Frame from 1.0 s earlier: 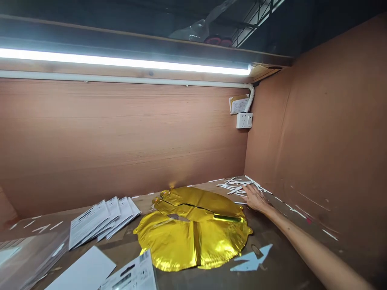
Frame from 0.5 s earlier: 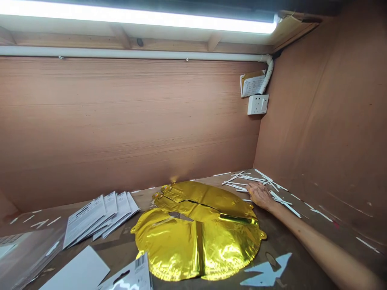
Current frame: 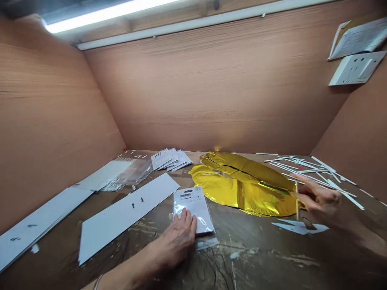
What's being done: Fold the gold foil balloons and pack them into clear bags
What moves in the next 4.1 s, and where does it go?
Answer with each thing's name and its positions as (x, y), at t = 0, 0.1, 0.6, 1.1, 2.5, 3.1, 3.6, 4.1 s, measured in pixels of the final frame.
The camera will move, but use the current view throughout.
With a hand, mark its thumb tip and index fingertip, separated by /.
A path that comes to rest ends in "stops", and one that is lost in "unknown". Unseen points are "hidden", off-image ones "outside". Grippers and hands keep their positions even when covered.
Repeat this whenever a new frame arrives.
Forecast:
bagged white balloon package: (193, 211) (192, 209) (200, 202) hidden (197, 227) (198, 230) (198, 231) hidden
white straw: (297, 200) (280, 213) (216, 217) (211, 224) hidden hidden hidden hidden
left hand: (182, 238)/(196, 218) (185, 234)/(195, 221) (190, 218)/(191, 217) unknown
right hand: (295, 192)/(292, 177) (285, 205)/(283, 196) (244, 224)/(236, 216) (222, 232)/(219, 227) (221, 258)/(225, 267) (230, 274)/(221, 267) outside (225, 262)/(222, 274)

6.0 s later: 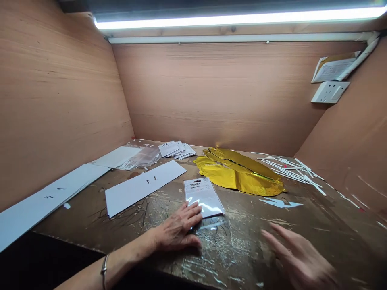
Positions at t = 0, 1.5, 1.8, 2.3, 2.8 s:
bagged white balloon package: (203, 198) (203, 181) (200, 171) (183, 151) (173, 145)
left hand: (202, 248)/(205, 220) (191, 200)/(196, 192) (190, 189)/(196, 180) (177, 161)/(176, 159) (170, 147)/(166, 148)
right hand: (283, 254)/(267, 238) (212, 182)/(207, 182) (207, 168)/(205, 168) (211, 167)/(211, 168) (268, 178)/(266, 171)

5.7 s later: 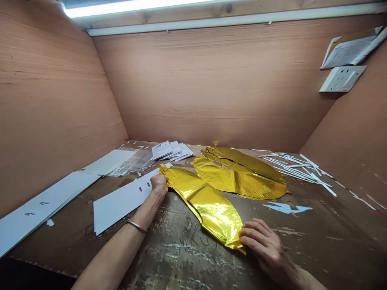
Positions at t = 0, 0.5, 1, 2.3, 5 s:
gold foil balloon: (203, 205) (211, 217) (208, 207) (200, 201) hidden
white folding header card: (128, 199) (128, 199) (128, 199) (128, 199) (130, 190)
left hand: (159, 167)/(158, 167) (195, 187)/(199, 184) (225, 251)/(219, 223) (203, 231)/(210, 206) (155, 215)/(151, 187)
right hand: (249, 243)/(239, 243) (245, 252)/(234, 249) (237, 219)/(231, 221) (216, 207)/(211, 206) unknown

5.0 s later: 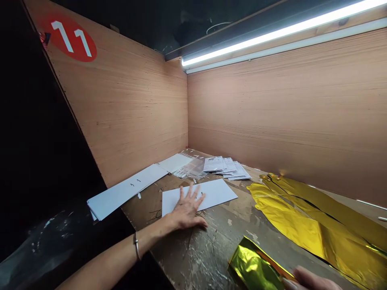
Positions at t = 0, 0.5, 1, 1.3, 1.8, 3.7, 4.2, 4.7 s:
gold foil balloon: hidden hidden (281, 257) (264, 268) (271, 272) hidden hidden hidden
white folding header card: (200, 196) (199, 195) (234, 236) (233, 233) (270, 262) hidden hidden (290, 242)
clear plastic bag: hidden hidden hidden hidden hidden (195, 166) (193, 168) (241, 236)
left hand: (211, 229)/(208, 198) (195, 206)/(189, 204) (212, 235)/(224, 231) (201, 204)/(197, 194) (254, 246)/(255, 228) (199, 171)/(197, 169) (193, 153)/(190, 154) outside/(259, 275)

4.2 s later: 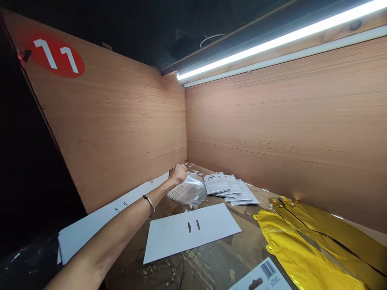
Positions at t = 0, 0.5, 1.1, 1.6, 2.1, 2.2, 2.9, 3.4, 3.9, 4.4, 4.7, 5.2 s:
clear plastic bag: (189, 191) outside outside outside outside outside outside outside outside outside outside outside
left hand: (188, 172)/(186, 173) outside outside outside outside outside outside outside outside outside outside outside

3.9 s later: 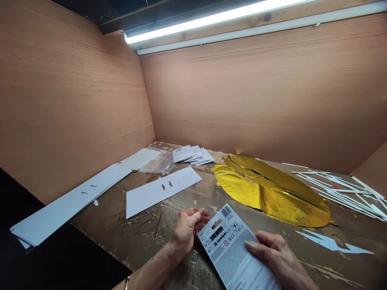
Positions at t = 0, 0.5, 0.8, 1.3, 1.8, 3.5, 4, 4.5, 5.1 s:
white folding header card: (237, 254) (232, 238) (239, 232) (237, 233) (236, 229) (219, 211) (222, 203) (227, 199) (221, 203)
clear plastic bag: (209, 211) (214, 210) (235, 227) (237, 233) (236, 229) (220, 216) (223, 208) (228, 202) (223, 209)
white straw: hidden hidden hidden hidden hidden hidden (266, 238) (264, 217) (254, 228)
left hand: (207, 209)/(206, 215) (216, 208)/(211, 208) (234, 217)/(234, 218) (230, 243)/(236, 240) (225, 233)/(232, 230) (212, 231)/(214, 222) (216, 220)/(218, 218) (224, 210)/(223, 212) (219, 224)/(224, 219)
right hand: (247, 243)/(248, 253) (245, 227)/(243, 234) (259, 224)/(255, 217) (255, 243)/(245, 240) unknown

